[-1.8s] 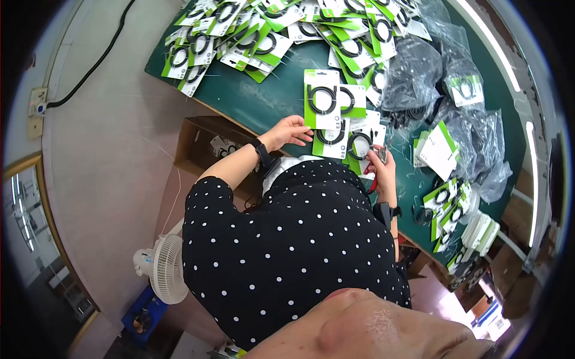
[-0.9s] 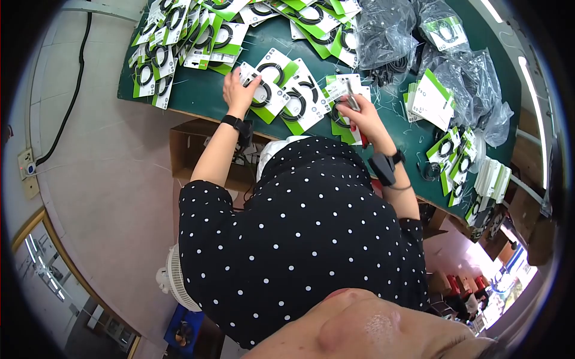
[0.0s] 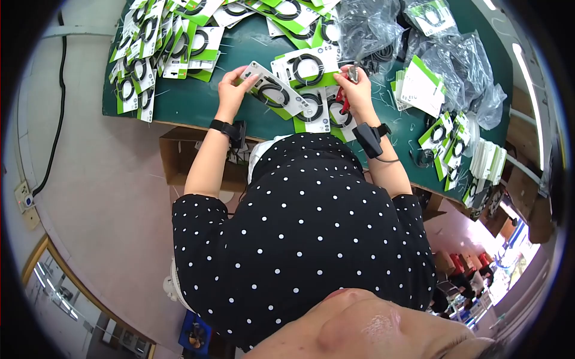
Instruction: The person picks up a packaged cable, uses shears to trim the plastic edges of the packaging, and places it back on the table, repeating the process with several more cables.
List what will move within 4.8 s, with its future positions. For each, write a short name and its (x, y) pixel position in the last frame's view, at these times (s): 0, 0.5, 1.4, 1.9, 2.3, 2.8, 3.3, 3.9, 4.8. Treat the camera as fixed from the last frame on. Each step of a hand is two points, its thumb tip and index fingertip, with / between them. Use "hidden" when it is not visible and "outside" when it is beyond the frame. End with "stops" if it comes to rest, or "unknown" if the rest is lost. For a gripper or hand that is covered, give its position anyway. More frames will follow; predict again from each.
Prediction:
red-handled metal shears: (349, 85) (376, 111) (378, 124) (373, 120) (364, 116) (360, 115) (369, 104) (366, 124) (358, 128)
black cable on green-white card: (201, 43) (201, 43) (201, 43) (214, 52) (274, 67) (266, 62) (320, 116) (365, 146) (359, 153)
black cable on green-white card: (274, 92) (286, 91) (340, 75) stops
black cable on green-white card: (307, 68) (351, 77) (272, 99) (272, 99) (272, 99) (272, 99) hidden hidden hidden
black cable on green-white card: hidden hidden hidden (241, 54) (292, 86) (278, 83) stops
left hand: (254, 77)/(247, 69) (269, 66)/(270, 62) (209, 47)/(215, 47) (243, 73)/(246, 75) (277, 105)/(279, 107) (240, 82)/(245, 83) (271, 74)/(280, 78) (329, 118)/(334, 96) (328, 126)/(333, 114)
right hand: (334, 77)/(340, 71) (371, 98)/(374, 93) (367, 114)/(369, 106) (359, 110)/(362, 104) (349, 109)/(352, 101) (343, 112)/(347, 105) (349, 103)/(359, 87) (352, 125)/(366, 106) (350, 130)/(356, 113)

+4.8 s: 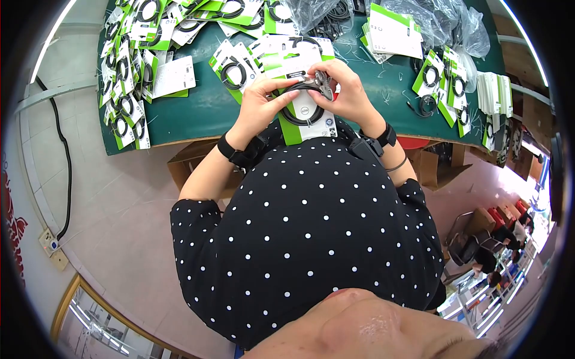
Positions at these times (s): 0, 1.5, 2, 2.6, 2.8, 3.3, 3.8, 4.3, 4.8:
red-handled metal shears: (322, 85) (332, 63) (320, 77) (313, 72) (318, 73) (316, 58) (317, 63) (318, 65) (327, 75)
black cable on green-white card: (302, 97) (270, 64) (259, 56) (253, 50) (259, 50) (275, 48) (279, 44) (284, 43) (307, 37)
left hand: (293, 95)/(294, 82) (269, 69)/(278, 63) (271, 62)/(276, 58) (271, 56)/(276, 54) (273, 56)/(279, 54) (291, 59)/(296, 56) (294, 59)/(299, 56) (301, 63)/(303, 59) (311, 71)/(305, 64)
right hand: (315, 90)/(312, 71) (316, 66)/(323, 53) (332, 84)/(331, 73) (326, 76)/(327, 70) (329, 78)/(331, 71) (309, 60)/(312, 46) (312, 67)/(314, 51) (313, 68)/(313, 53) (324, 74)/(323, 57)

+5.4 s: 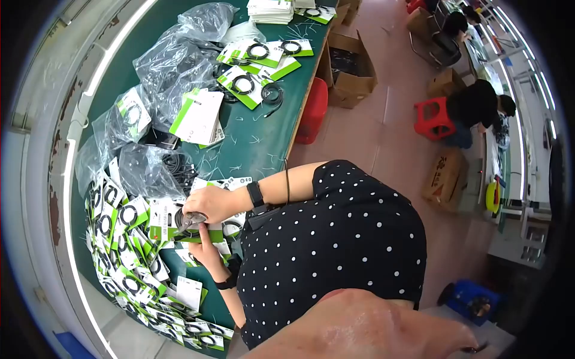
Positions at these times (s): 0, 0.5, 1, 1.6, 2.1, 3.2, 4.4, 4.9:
red-handled metal shears: (193, 219) (199, 221) (194, 208) (189, 199) (198, 214) (198, 228) (198, 213) (198, 212)
black cable on green-white card: (182, 221) (186, 221) (190, 229) (178, 242) (186, 234) (188, 244) (183, 230) (185, 227)
left hand: (201, 224)/(199, 219) (203, 225)/(198, 218) (199, 234)/(198, 227) (185, 246)/(185, 233) (193, 242)/(196, 228) (194, 251)/(198, 238) (200, 236)/(187, 236) (201, 235)/(186, 238)
right hand: (197, 220)/(189, 214) (206, 220)/(196, 218) (192, 218)/(185, 210) (186, 215)/(179, 206) (202, 231)/(190, 226) (199, 243)/(190, 234) (199, 226)/(191, 220) (197, 222)/(188, 216)

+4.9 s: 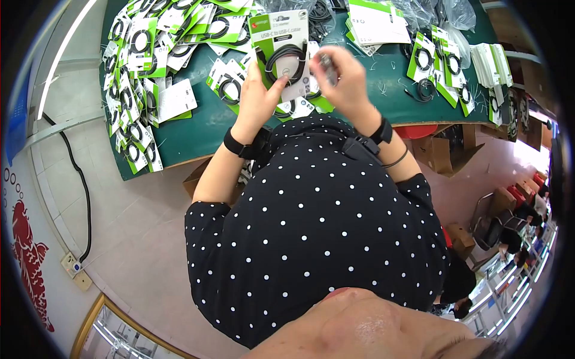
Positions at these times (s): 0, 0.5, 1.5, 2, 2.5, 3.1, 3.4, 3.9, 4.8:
red-handled metal shears: (329, 68) (301, 88) (350, 60) (316, 69) (288, 102) (295, 89) (294, 87) (294, 88) (312, 67)
black cable on green-white card: (283, 57) (288, 74) (285, 68) (274, 59) (252, 60) (247, 71) (250, 69) (254, 69) (266, 68)
left hand: (286, 80)/(266, 64) (285, 86)/(281, 72) (280, 79)/(278, 64) (285, 81)/(271, 65) (255, 76)/(262, 74) (247, 74)/(255, 81) (253, 75)/(260, 82) (255, 76)/(261, 82) (272, 91)/(269, 78)
right hand: (311, 71)/(317, 58) (299, 91)/(293, 79) (329, 68)/(331, 54) (298, 77)/(304, 63) (288, 101)/(279, 79) (288, 104)/(303, 78) (282, 105)/(305, 80) (284, 107)/(307, 84) (305, 74)/(320, 62)

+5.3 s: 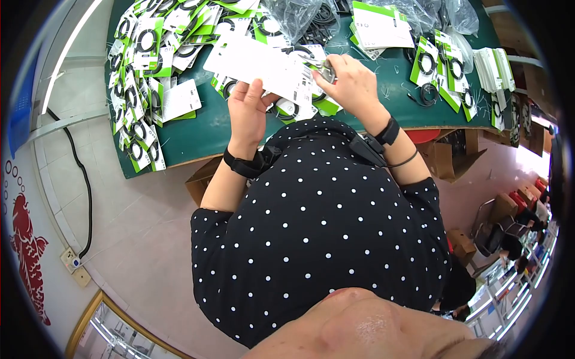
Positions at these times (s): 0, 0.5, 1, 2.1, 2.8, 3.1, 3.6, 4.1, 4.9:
red-handled metal shears: (326, 70) (324, 84) (325, 92) (296, 97) (307, 94) (313, 88) (306, 74) (314, 63) (308, 87)
black cable on green-white card: (254, 66) (251, 68) (273, 76) (179, 191) hidden hidden hidden hidden hidden
black cable on green-white card: (181, 100) (181, 100) (181, 100) (181, 100) (179, 101) (186, 90) (254, 48) (263, 80) (296, 102)
left hand: (256, 80)/(264, 73) (230, 77)/(250, 66) (242, 67)/(263, 66) (176, 190)/(179, 190) (182, 107)/(186, 106) (190, 101)/(193, 101) (256, 80)/(260, 71) (262, 91)/(265, 75) (293, 116)/(298, 95)
right hand: (317, 75)/(330, 65) (319, 87)/(327, 71) (325, 97)/(326, 78) (289, 108)/(292, 89) (299, 106)/(303, 87) (303, 97)/(306, 81) (290, 76)/(289, 57) (293, 78)/(295, 53) (308, 93)/(296, 79)

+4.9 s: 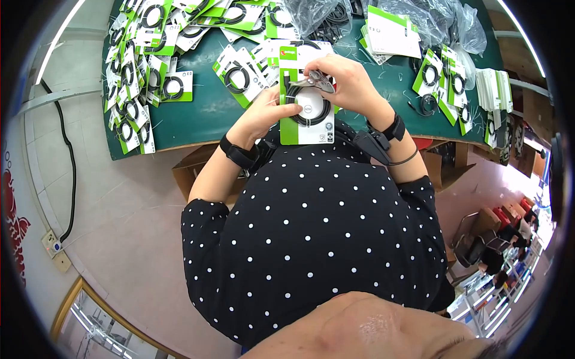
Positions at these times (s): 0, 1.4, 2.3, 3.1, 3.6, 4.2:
red-handled metal shears: (321, 82) (349, 57) (353, 55) (326, 77) (319, 65) (334, 56)
black cable on green-white card: (306, 95) (299, 88) (292, 70) (292, 64) (296, 74) (282, 62)
left hand: (302, 109)/(308, 88) (283, 90)/(294, 78) (290, 84)/(281, 72) (292, 79)/(281, 70) (291, 72)/(291, 62) (269, 64)/(275, 58)
right hand: (319, 88)/(311, 72) (331, 60)/(328, 50) (333, 59)/(329, 43) (317, 70)/(319, 54) (316, 69)/(314, 53) (320, 58)/(329, 42)

